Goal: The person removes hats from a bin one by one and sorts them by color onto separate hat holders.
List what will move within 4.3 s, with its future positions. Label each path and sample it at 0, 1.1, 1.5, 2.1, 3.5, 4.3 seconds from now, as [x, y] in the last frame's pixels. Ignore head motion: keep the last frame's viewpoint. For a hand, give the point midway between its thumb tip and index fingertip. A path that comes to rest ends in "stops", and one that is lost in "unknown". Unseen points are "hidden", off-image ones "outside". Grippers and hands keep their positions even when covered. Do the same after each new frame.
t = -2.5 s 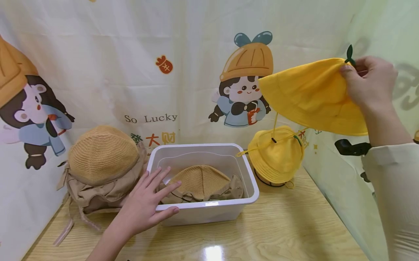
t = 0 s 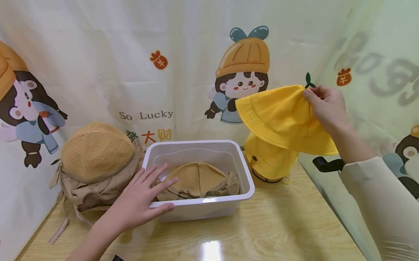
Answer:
yellow bucket hat with green sprout: [287, 119] [287, 120] [292, 99] [277, 134] [273, 137] [271, 140]
left hand: [175, 195] [175, 196] [174, 195] [183, 192] [273, 131] unknown
right hand: [307, 89] [307, 97] [316, 81] [290, 113] [284, 124] [282, 127]

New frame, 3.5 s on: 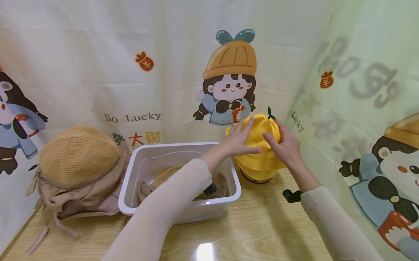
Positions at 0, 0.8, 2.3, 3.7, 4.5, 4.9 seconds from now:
yellow bucket hat with green sprout: [259, 139] [258, 142] [257, 146] stops
right hand: [270, 126] [268, 129] [272, 136] [266, 124] [273, 126] [272, 136]

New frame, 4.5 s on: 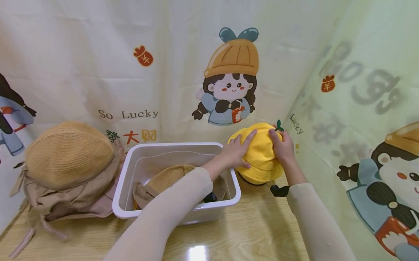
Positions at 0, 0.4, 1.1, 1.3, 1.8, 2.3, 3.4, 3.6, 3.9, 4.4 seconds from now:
left hand: [255, 149] [255, 149] [254, 149] [253, 149] [253, 148] [254, 138] [177, 127] [162, 145] [166, 164] [169, 173]
right hand: [274, 128] [273, 138] [267, 143] [265, 144] [264, 145] [264, 146] [265, 143] [256, 144] [231, 162] [215, 181]

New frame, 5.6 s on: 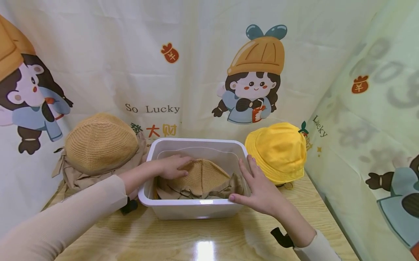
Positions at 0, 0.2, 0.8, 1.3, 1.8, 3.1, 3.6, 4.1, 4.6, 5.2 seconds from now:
tan woven hat with fabric brim: [200, 180] [199, 178] [200, 177] [202, 172] [199, 167] [165, 137] [125, 105] [106, 87] [87, 77] [87, 84]
left hand: [191, 167] [192, 160] [193, 166] [194, 155] [195, 143] [155, 97] [103, 63] [70, 44] [49, 33] [53, 43]

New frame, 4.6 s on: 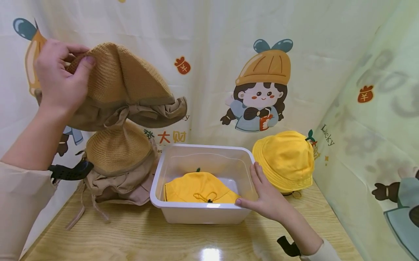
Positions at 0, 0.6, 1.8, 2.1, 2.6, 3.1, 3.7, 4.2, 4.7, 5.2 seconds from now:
tan woven hat with fabric brim: [118, 88] [118, 95] [116, 99] [115, 99] [119, 105] [130, 113] [124, 106] [119, 108] [118, 115] [116, 123]
left hand: [87, 51] [87, 60] [85, 64] [85, 66] [88, 76] [115, 89] [95, 79] [82, 70] [81, 81] [81, 89]

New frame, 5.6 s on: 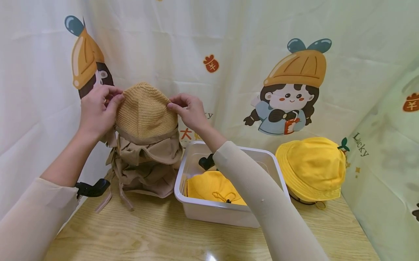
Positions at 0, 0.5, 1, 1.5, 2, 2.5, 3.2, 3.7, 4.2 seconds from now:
tan woven hat with fabric brim: [147, 124] [145, 130] [146, 134] [145, 137] [145, 137] [146, 137] [145, 139] stops
left hand: [118, 92] [118, 99] [119, 106] [121, 109] [145, 120] [146, 125] [142, 128] [142, 132] [142, 136]
right hand: [165, 103] [163, 108] [164, 114] [160, 115] [141, 111] [140, 117] [137, 120] [139, 125] [143, 132]

